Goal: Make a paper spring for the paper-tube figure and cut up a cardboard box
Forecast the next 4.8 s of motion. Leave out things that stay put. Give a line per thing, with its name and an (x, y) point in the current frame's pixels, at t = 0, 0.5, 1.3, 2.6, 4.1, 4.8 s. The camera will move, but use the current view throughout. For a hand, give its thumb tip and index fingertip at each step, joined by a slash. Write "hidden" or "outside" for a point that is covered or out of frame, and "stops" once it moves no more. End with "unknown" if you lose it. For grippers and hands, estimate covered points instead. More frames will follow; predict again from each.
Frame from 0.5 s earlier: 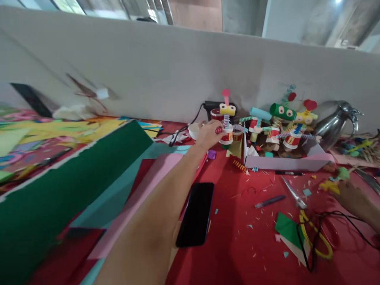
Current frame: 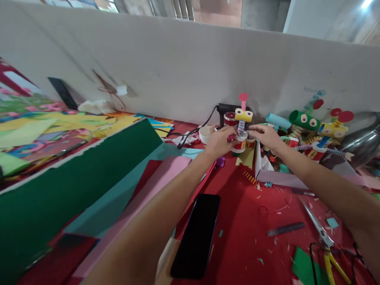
left hand: (236, 140)/(236, 138) (235, 139)/(236, 137) (234, 138)/(238, 134) (232, 140)/(237, 136) outside outside
right hand: (249, 133)/(246, 131) (242, 134)/(238, 130) (242, 134)/(241, 131) (242, 133)/(237, 129) outside outside

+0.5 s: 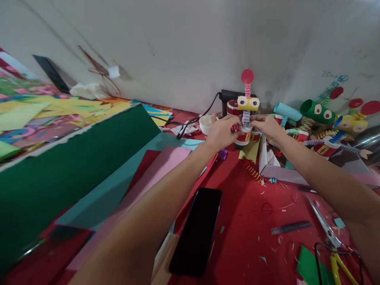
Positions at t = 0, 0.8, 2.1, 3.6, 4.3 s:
left hand: (240, 131)/(241, 128) (238, 130)/(242, 125) (236, 132)/(242, 128) outside outside
right hand: (248, 125)/(243, 121) (247, 126)/(246, 122) (248, 124)/(242, 119) outside outside

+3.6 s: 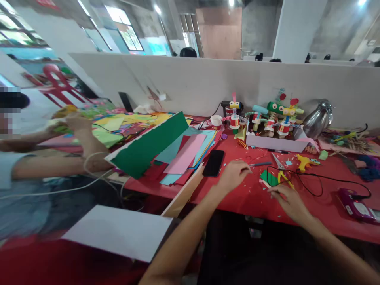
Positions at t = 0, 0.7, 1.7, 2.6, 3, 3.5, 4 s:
left hand: (249, 170)/(250, 175) (243, 186)/(246, 187) unknown
right hand: (272, 192)/(267, 194) (286, 207)/(289, 218) (259, 127)/(259, 126) (231, 103)/(234, 104) (231, 107)/(234, 105) (232, 109)/(235, 102) (234, 111)/(235, 102)

